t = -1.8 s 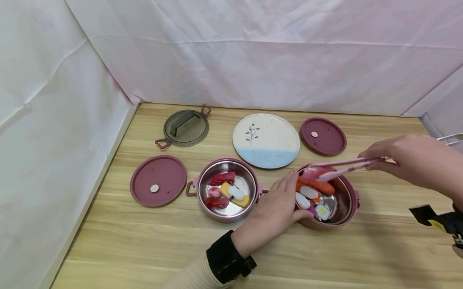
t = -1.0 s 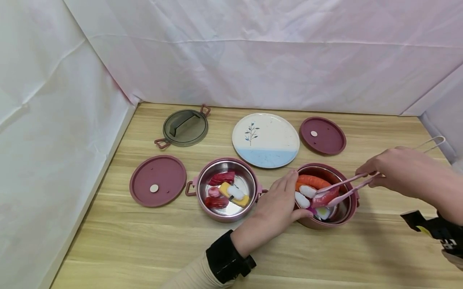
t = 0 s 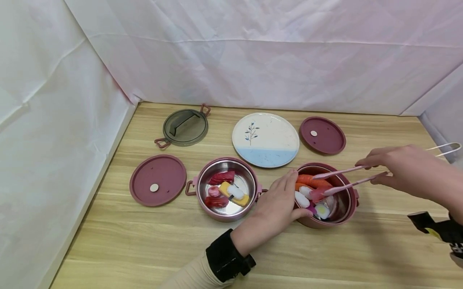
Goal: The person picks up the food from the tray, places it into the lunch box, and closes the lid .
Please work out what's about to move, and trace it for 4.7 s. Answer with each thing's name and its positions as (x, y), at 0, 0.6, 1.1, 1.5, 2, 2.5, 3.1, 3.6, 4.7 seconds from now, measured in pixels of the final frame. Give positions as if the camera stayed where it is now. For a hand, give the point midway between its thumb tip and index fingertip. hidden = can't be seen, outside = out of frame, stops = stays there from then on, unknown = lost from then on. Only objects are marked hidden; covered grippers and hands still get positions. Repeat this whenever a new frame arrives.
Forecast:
pink-tipped metal tongs: (367, 173) (349, 149) (331, 148) (327, 157) stops
right hand: (368, 178) (348, 152) (329, 153) (326, 161) (324, 164) (324, 161) (327, 158) (330, 147) (311, 155)

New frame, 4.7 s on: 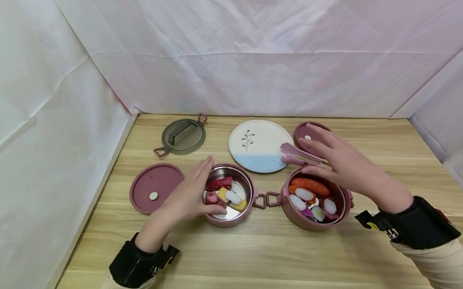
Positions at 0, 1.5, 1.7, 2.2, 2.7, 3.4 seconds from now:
round mauve lid with white valve: (310, 136) (310, 136) (310, 136) (316, 139) (315, 137) (299, 128)
right hand: (304, 157) (344, 129) (345, 135) (342, 151) (339, 139) (327, 125)

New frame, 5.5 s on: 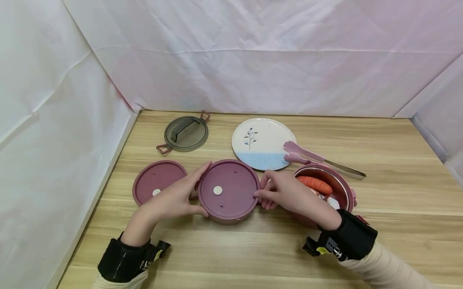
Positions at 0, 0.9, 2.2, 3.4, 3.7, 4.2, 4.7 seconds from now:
left hand: (209, 188) (228, 180) (231, 177) (224, 173) (211, 164) (164, 163) (138, 176)
right hand: (258, 195) (233, 177) (230, 178) stops

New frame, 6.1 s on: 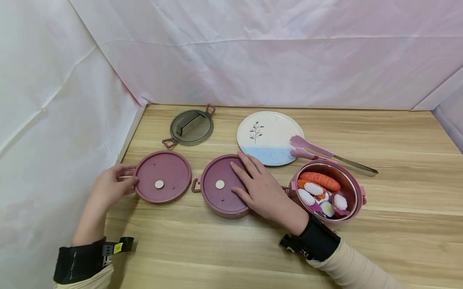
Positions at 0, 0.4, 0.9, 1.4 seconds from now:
round mauve lid with white valve: (163, 177) (165, 170) (184, 165) hidden
left hand: (136, 172) (136, 164) (156, 154) unknown

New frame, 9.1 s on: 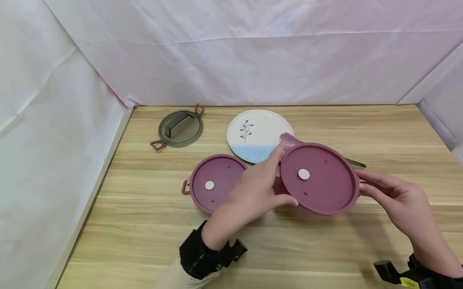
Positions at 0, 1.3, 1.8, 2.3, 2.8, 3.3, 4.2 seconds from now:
round mauve lid with white valve: (319, 178) (218, 171) (217, 174) stops
deep pink lunch box container: (315, 207) (217, 202) (217, 204) (219, 208) stops
left hand: (293, 171) (185, 164) (185, 170) (185, 182) (185, 186) (187, 185) (189, 186)
right hand: (359, 180) (257, 171) (257, 175) (257, 184) (258, 185) (256, 189) (254, 190)

